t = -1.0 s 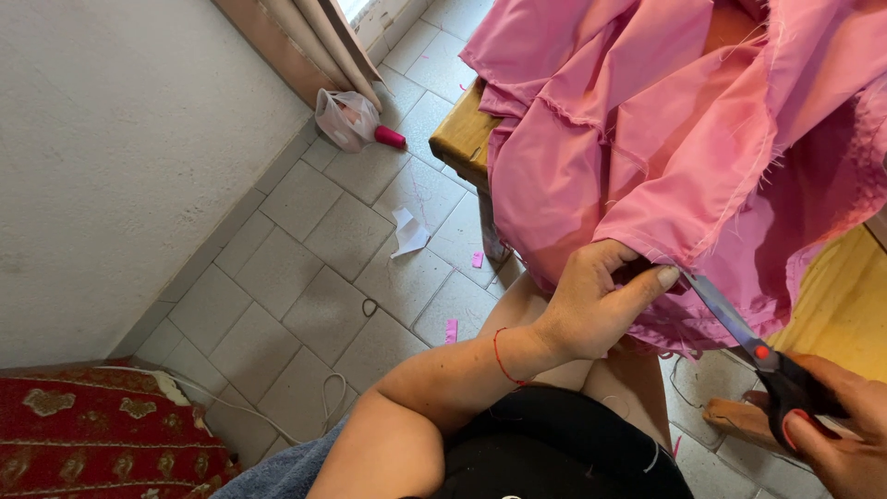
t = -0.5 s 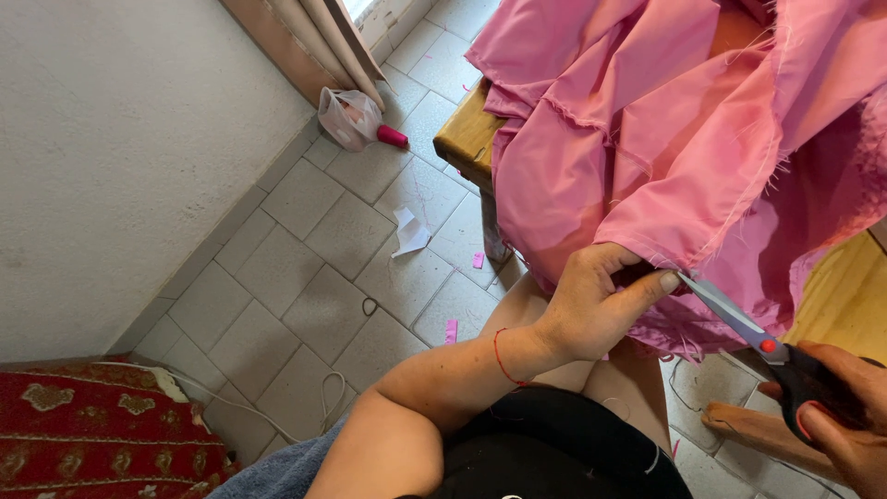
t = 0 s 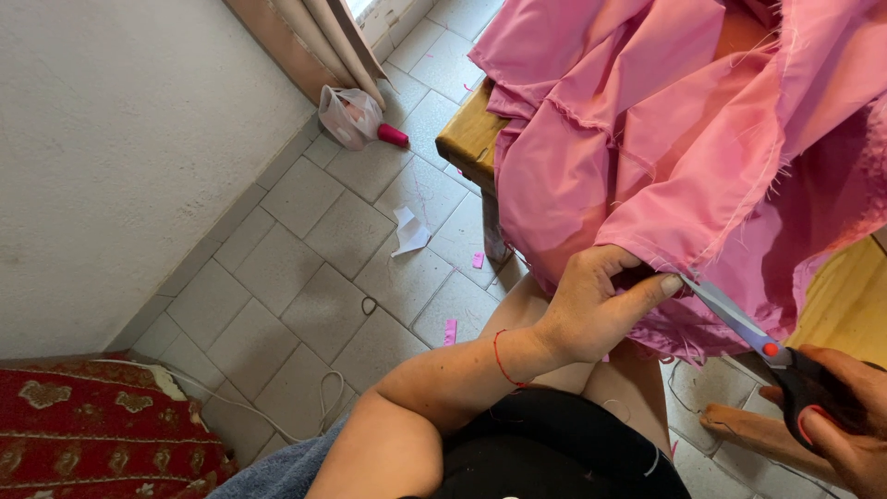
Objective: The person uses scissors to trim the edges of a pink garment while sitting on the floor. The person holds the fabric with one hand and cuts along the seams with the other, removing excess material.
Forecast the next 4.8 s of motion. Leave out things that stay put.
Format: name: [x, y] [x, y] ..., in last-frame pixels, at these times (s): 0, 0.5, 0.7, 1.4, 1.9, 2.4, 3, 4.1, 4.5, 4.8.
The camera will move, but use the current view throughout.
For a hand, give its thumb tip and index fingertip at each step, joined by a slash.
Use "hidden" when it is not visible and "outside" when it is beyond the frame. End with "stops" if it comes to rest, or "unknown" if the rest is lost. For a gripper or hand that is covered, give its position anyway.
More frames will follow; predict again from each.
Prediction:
left hand: [676, 283]/[679, 277] [684, 293]/[688, 282] [685, 296]/[694, 284] [685, 292]/[680, 284] [683, 286]/[678, 287] [682, 292]/[684, 291] [690, 297]/[679, 301] [691, 301]/[674, 291] [686, 286]/[681, 236] [681, 288]/[673, 244]
right hand: [813, 413]/[775, 370] [808, 405]/[770, 362] [804, 402]/[763, 358] [796, 406]/[762, 367] [799, 415]/[769, 369] [811, 411]/[764, 359] [799, 406]/[767, 361] [799, 406]/[768, 371] [800, 412]/[768, 375] [813, 419]/[772, 374]

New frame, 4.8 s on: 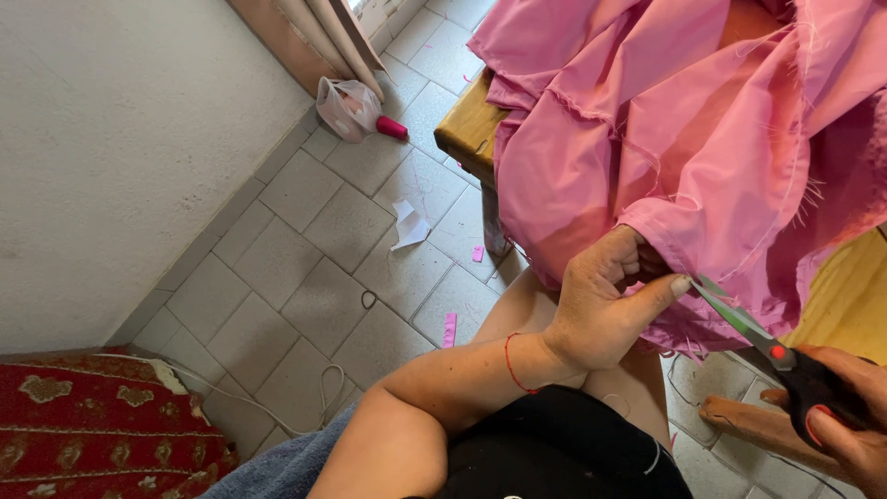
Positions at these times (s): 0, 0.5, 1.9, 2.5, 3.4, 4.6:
left hand: [686, 283]/[678, 238] [682, 281]/[671, 266] [681, 279]/[679, 250] [686, 284]/[680, 259] [690, 286]/[684, 264] [693, 286]/[687, 276]

